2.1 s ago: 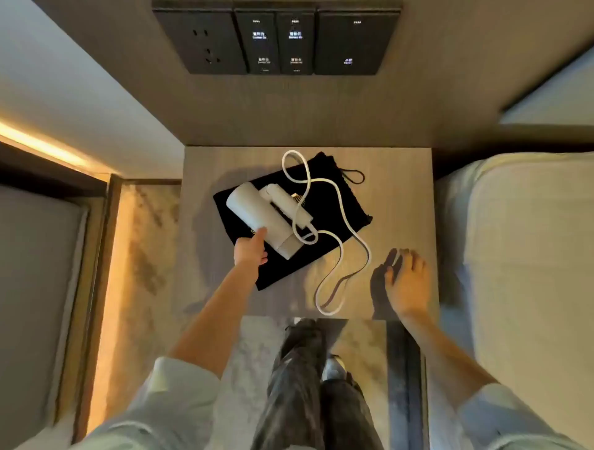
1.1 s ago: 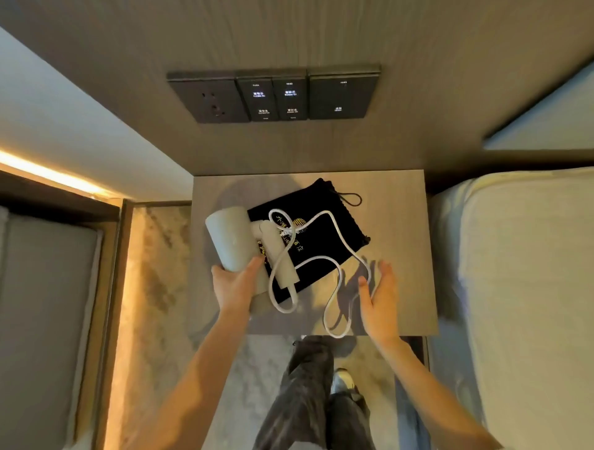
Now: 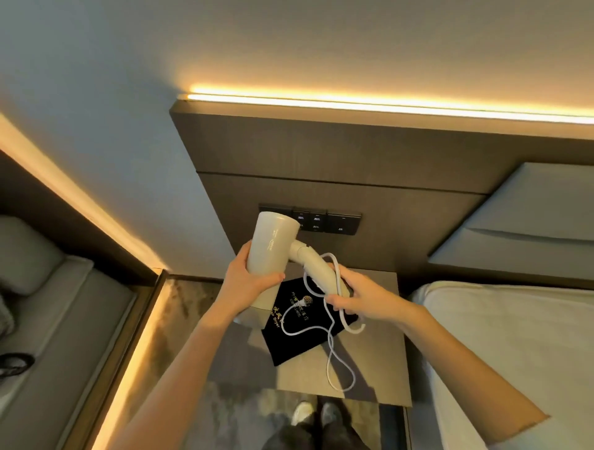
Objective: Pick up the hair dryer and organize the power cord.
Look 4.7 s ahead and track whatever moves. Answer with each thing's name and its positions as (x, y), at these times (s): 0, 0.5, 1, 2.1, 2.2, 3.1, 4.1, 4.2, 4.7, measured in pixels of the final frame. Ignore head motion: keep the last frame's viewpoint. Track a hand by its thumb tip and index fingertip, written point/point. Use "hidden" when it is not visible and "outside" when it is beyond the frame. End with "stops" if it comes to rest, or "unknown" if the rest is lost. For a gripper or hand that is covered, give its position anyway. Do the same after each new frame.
white hair dryer with power cord: (271, 262) (267, 254) (246, 248) (240, 273) (255, 274) (283, 293) (286, 301) (287, 301) (268, 274)
left hand: (282, 273)/(262, 240) (284, 266)/(262, 236) (268, 250)/(235, 230) (263, 274)/(234, 255) (278, 277)/(255, 256) (306, 293)/(286, 268) (316, 294)/(282, 272) (316, 295)/(285, 273) (294, 263)/(249, 254)
right hand: (324, 299)/(317, 266) (340, 283)/(322, 246) (381, 261)/(387, 276) (313, 270)/(309, 272) (300, 275)/(298, 273) (312, 293)/(332, 284) (314, 273)/(315, 279) (325, 271)/(315, 279) (302, 310)/(300, 315)

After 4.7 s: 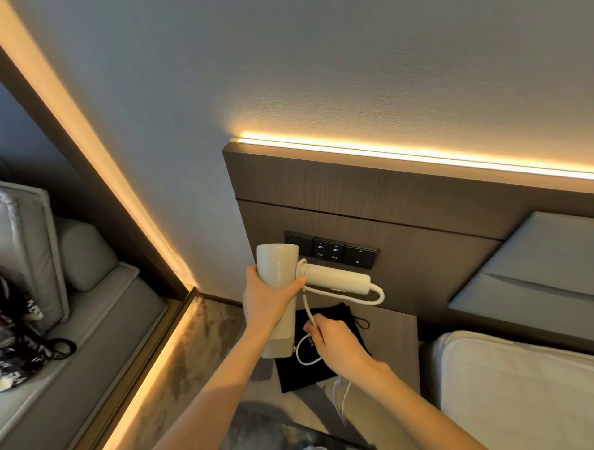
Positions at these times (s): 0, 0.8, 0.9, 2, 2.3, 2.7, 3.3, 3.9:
white hair dryer with power cord: (281, 286) (275, 298) (274, 302) (281, 291) (274, 296) (284, 302) (269, 292) (270, 298)
left hand: (304, 278)/(267, 266) (299, 303)/(267, 271) (297, 300)/(267, 274) (305, 297)/(272, 263) (297, 289)/(268, 267) (299, 289)/(275, 281) (294, 295)/(254, 265) (284, 289)/(268, 272)
right hand: (307, 322)/(305, 329) (319, 269)/(323, 273) (322, 271)/(318, 276) (320, 279)/(321, 280) (333, 272)/(326, 278) (337, 296)/(325, 291) (320, 304)/(329, 310) (332, 267)/(323, 268)

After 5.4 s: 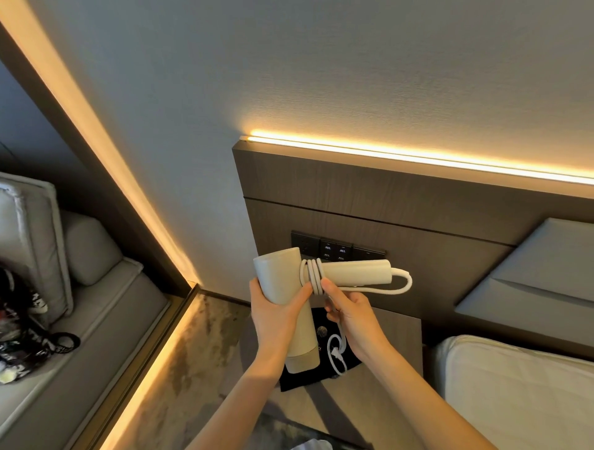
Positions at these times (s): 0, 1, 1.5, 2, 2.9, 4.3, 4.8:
white hair dryer with power cord: (291, 295) (278, 311) (276, 301) (268, 305) (280, 308) (278, 295) (261, 295)
left hand: (311, 284)/(272, 272) (297, 303)/(270, 281) (294, 287)/(257, 282) (289, 302)/(251, 280) (293, 293)/(262, 289) (298, 292)/(266, 262) (284, 285)/(245, 270)
right hand: (323, 283)/(318, 278) (342, 285)/(334, 282) (329, 315)/(316, 316) (338, 286)/(334, 292) (336, 288)/(333, 276) (348, 261)/(338, 264) (320, 316)/(317, 323)

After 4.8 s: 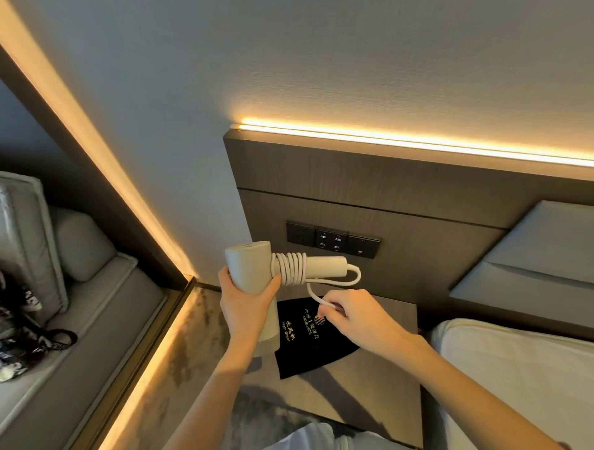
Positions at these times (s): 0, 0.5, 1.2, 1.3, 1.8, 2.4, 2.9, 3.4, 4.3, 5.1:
white hair dryer with power cord: (257, 285) (274, 295) (282, 295) (283, 295) (285, 297) (308, 323) (307, 346) (316, 342) (319, 346) (327, 342)
left hand: (280, 275)/(240, 261) (292, 288)/(266, 265) (299, 283)/(265, 277) (301, 284)/(266, 278) (304, 287)/(265, 279) (312, 295)/(289, 258) (312, 326)/(328, 291) (327, 319)/(334, 267) (326, 320)/(333, 292) (330, 314)/(335, 291)
right hand: (317, 304)/(314, 311) (349, 265)/(337, 264) (332, 275)/(330, 268) (334, 270)/(331, 263) (335, 268)/(330, 262) (340, 269)/(335, 280) (330, 282)/(320, 291) (332, 278)/(320, 280) (346, 257)/(329, 265) (347, 257)/(337, 261)

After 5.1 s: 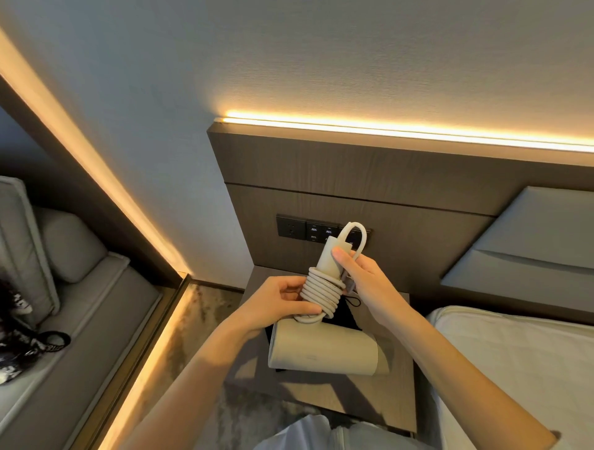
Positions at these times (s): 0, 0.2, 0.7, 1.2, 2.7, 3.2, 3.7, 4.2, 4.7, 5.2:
white hair dryer with power cord: (315, 335) (316, 334) (317, 337) (316, 327) (308, 345) (313, 349) (310, 349) (291, 331) (299, 346) (295, 349)
left hand: (317, 307)/(323, 283) (318, 305)/(323, 283) (319, 302)/(324, 258) (316, 288)/(323, 246) (325, 280)/(305, 268) (334, 289)/(314, 275) (331, 290)/(313, 278) (304, 266)/(293, 263) (313, 276)/(302, 270) (309, 282)/(298, 271)
right hand: (333, 249)/(323, 254) (332, 248)/(324, 253) (321, 308)/(325, 256) (318, 301)/(321, 250) (346, 264)/(335, 256) (340, 265)/(338, 261) (341, 271)/(337, 266) (336, 295)/(316, 299) (323, 274)/(318, 258) (317, 277)/(314, 268)

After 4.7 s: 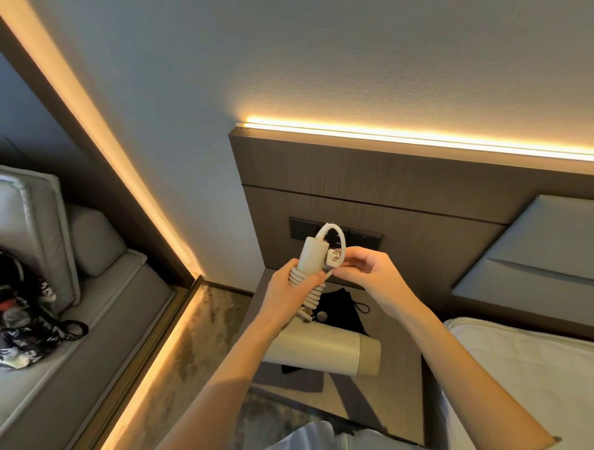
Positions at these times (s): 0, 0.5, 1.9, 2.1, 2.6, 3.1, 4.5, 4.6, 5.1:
white hair dryer with power cord: (307, 336) (303, 338) (305, 337) (302, 336) (304, 325) (318, 313) (331, 313) (335, 311) (344, 313)
left hand: (323, 270)/(312, 264) (319, 276)/(308, 266) (316, 270)/(309, 264) (316, 270)/(307, 262) (309, 263)/(305, 261) (290, 256)/(297, 264) (291, 262)/(291, 270) (292, 263)/(293, 271) (323, 276)/(318, 280)
right hand: (332, 268)/(328, 254) (327, 271)/(324, 262) (324, 262)/(318, 253) (326, 265)/(321, 257) (331, 270)/(321, 262) (336, 287)/(340, 275) (347, 265)/(360, 253) (346, 259)/(360, 249) (340, 267)/(340, 251)

